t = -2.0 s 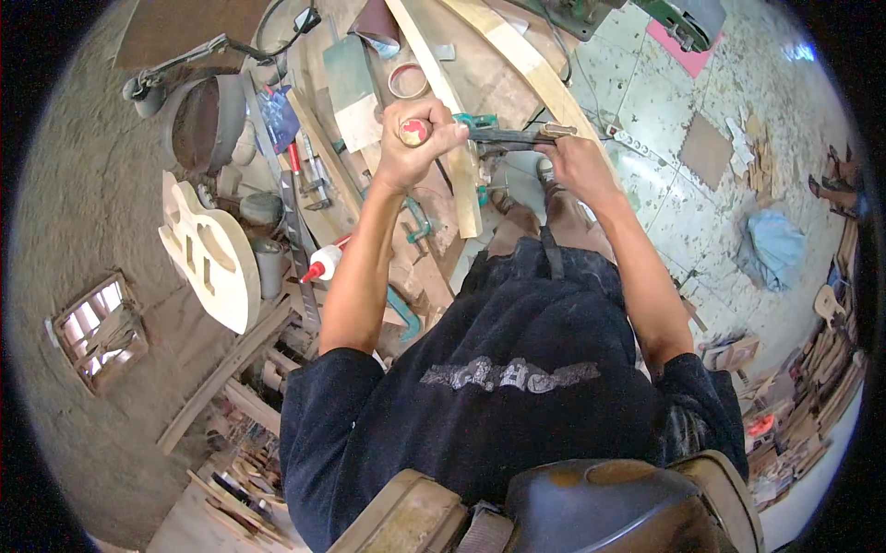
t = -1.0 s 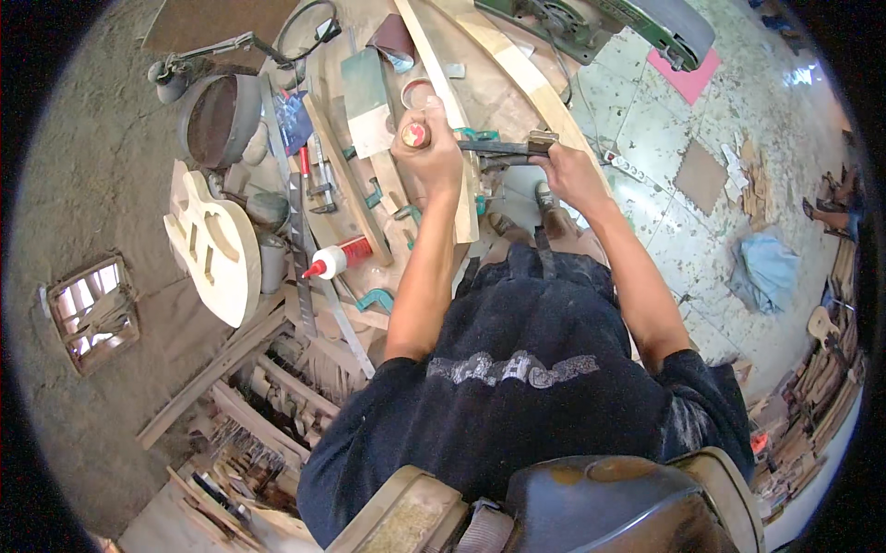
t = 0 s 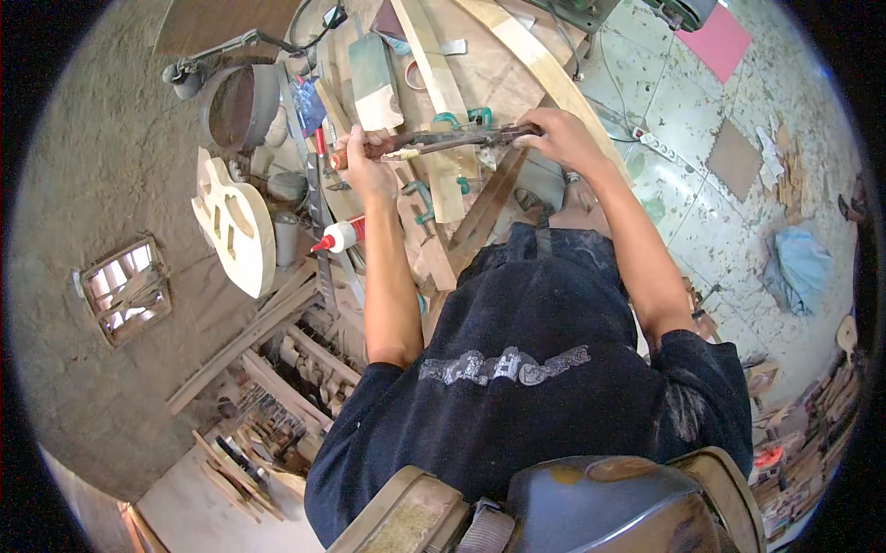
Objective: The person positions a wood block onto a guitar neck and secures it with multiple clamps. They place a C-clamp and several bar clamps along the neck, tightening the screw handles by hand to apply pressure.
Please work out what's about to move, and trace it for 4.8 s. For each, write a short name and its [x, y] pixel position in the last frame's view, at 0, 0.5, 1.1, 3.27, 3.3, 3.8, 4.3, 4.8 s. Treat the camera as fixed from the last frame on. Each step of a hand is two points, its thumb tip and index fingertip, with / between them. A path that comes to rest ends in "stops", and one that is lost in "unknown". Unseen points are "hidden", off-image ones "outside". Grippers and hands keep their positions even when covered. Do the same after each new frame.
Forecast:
bar clamp with red handle: [446, 138] [510, 109] [603, 94] [574, 93] [575, 91] [572, 96] [556, 37] [552, 82]
guitar neck with clamped wood block: [447, 111] [447, 94] [506, 85] [483, 36] [484, 33] [481, 30] [469, 51] [450, 76]
left hand: [355, 129]/[360, 139] [454, 82]/[455, 76] [506, 134]/[542, 147] [466, 113]/[474, 84] [464, 111]/[473, 81] [461, 103]/[474, 78] [457, 127]/[473, 111] [442, 137]/[474, 125]
right hand: [520, 145]/[524, 131] [543, 102]/[545, 102] [626, 85]/[621, 91] [612, 58]/[597, 54] [613, 58]/[597, 55] [609, 61]/[591, 62] [611, 65]/[584, 78] [578, 63]/[579, 79]

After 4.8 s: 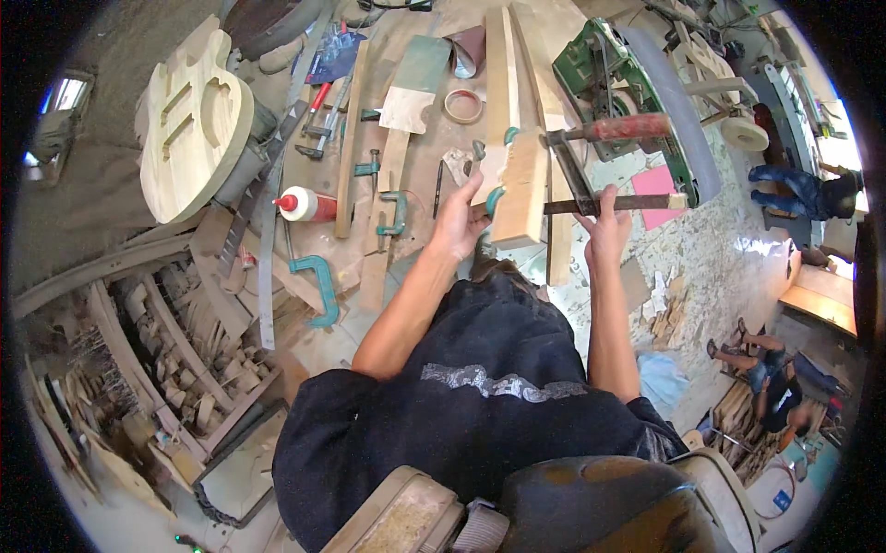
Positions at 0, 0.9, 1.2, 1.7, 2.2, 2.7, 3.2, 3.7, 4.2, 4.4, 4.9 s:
bar clamp with red handle: [581, 187] [434, 167] [418, 173] [440, 174] stops
guitar neck with clamped wood block: [508, 130] [478, 125] [474, 130] [474, 137] stops
large teal C-clamp: [324, 288] [324, 288] [324, 288] [324, 288] [324, 288] [324, 288] [324, 288] [324, 288] [312, 267] [307, 285] [419, 303]
red and white glue bottle: [307, 206] [307, 206] [307, 206] [307, 206] [307, 206] [307, 206] [307, 206] [307, 206] [307, 206] [307, 206] [323, 185]
left hand: [476, 173]/[498, 178] [431, 208]/[436, 205] [424, 213]/[422, 207] [415, 228]/[413, 218] [420, 255]/[420, 246] [415, 288]/[410, 271] [421, 308]/[414, 301] [353, 308]/[350, 308] [338, 267]/[322, 266] [329, 293]/[311, 286] [418, 319]/[415, 299]
right hand: [612, 188]/[597, 195] [460, 174]/[461, 163] [431, 184]/[433, 167] [545, 159]/[536, 154] [582, 289]/[575, 292] [573, 291]/[567, 294] [568, 332]/[566, 338] [567, 298]/[567, 302] [531, 311]/[533, 317] [516, 300]/[519, 308] [483, 264]/[471, 262]

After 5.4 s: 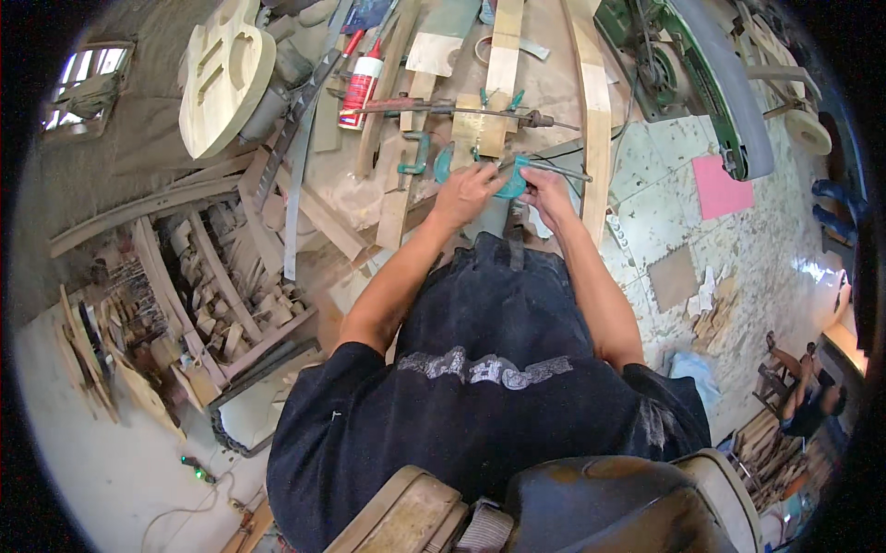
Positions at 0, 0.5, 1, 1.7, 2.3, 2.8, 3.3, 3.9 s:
large teal C-clamp: [493, 184] [479, 172] [479, 180] [474, 179] [481, 187] [485, 196] stops
left hand: [490, 190]/[505, 178] [458, 179]/[459, 170] [436, 155]/[442, 170] [436, 152]/[443, 166] [437, 162]/[442, 172] [449, 167]/[448, 175] [445, 173]/[442, 183] [452, 175]/[460, 185]
right hand: [524, 168]/[517, 172] [515, 160]/[508, 164] [514, 170]/[508, 174] [544, 131]/[546, 130] [550, 130]/[552, 131] [566, 147]/[567, 141] [530, 172]/[530, 186] [516, 173]/[507, 181]

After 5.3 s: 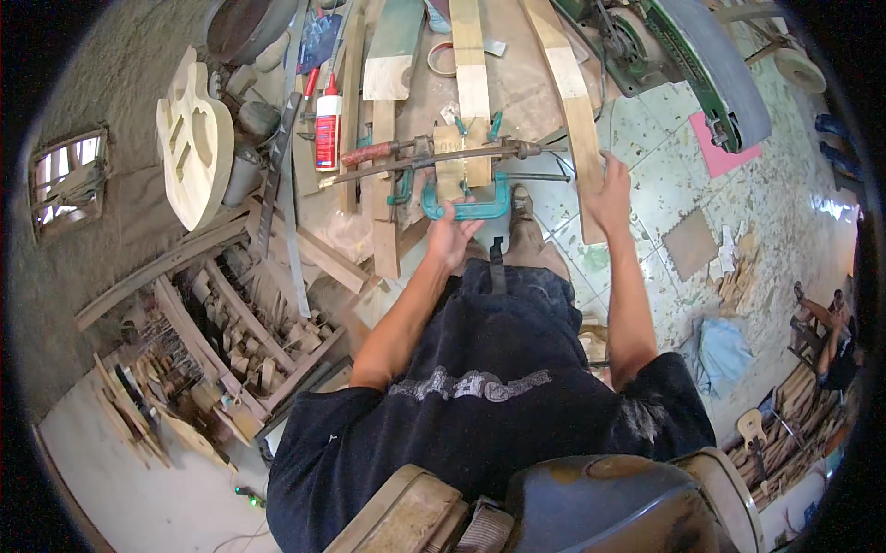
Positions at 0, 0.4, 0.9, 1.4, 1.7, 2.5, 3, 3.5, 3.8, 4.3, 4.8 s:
long bare wooden neck blank: [572, 88] [594, 89] stops
right hand: [591, 182]/[606, 148] [618, 196]/[624, 160] [560, 179]/[555, 179] [570, 176]/[567, 164] [566, 164]/[552, 164] [569, 163]/[551, 159] [567, 192]/[554, 198] [558, 182]/[553, 172] [554, 185]/[550, 179] [556, 177]/[555, 197] [555, 189]/[566, 179]

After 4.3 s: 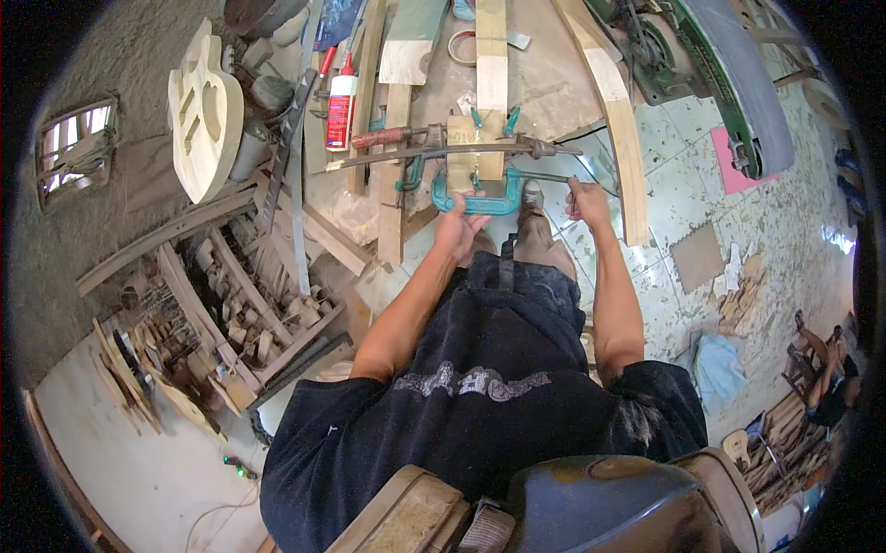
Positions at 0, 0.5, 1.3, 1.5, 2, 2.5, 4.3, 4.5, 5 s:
left hand: [456, 192]/[474, 192] [460, 190]/[478, 191] [462, 192]/[479, 193] [460, 193]/[478, 194] [455, 196]/[473, 199] [459, 195]/[477, 197] [451, 173]/[450, 170] [450, 174]/[456, 174] [448, 172]/[449, 173]
right hand: [569, 177]/[566, 197] [566, 188]/[579, 179] [589, 193]/[586, 185] [585, 189]/[582, 180] [580, 183]/[568, 171] [581, 182]/[568, 184] [576, 161]/[573, 159] [579, 172]/[577, 162] [581, 168]/[571, 170]

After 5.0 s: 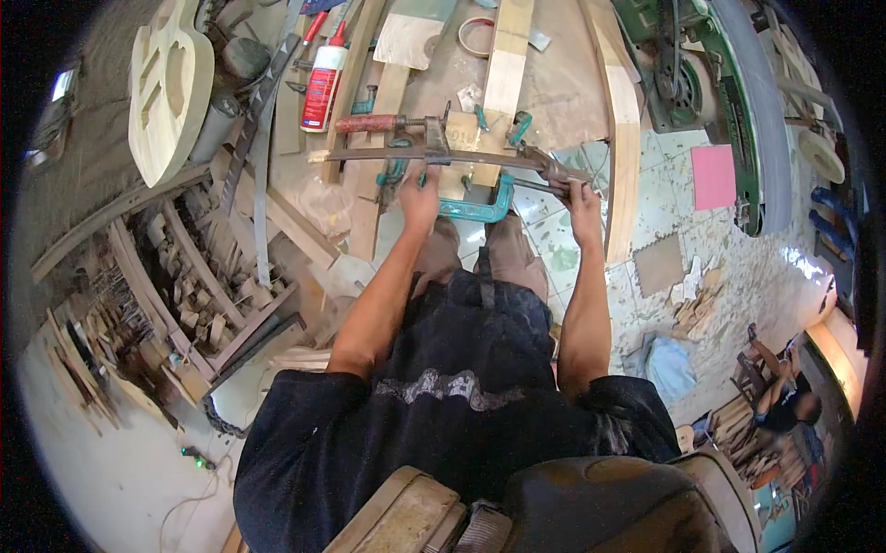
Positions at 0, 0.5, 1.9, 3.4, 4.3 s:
large teal C-clamp: [469, 210] [470, 210] [465, 212] [486, 223] [469, 209]
left hand: [434, 168]/[432, 168] [438, 164]/[435, 165] [440, 167]/[431, 171] [453, 182]/[446, 170] [436, 171]/[433, 170]
right hand: [573, 182]/[560, 181] [565, 174]/[558, 170] [560, 181]/[553, 192] [564, 215]/[558, 184] [550, 202]/[561, 190]

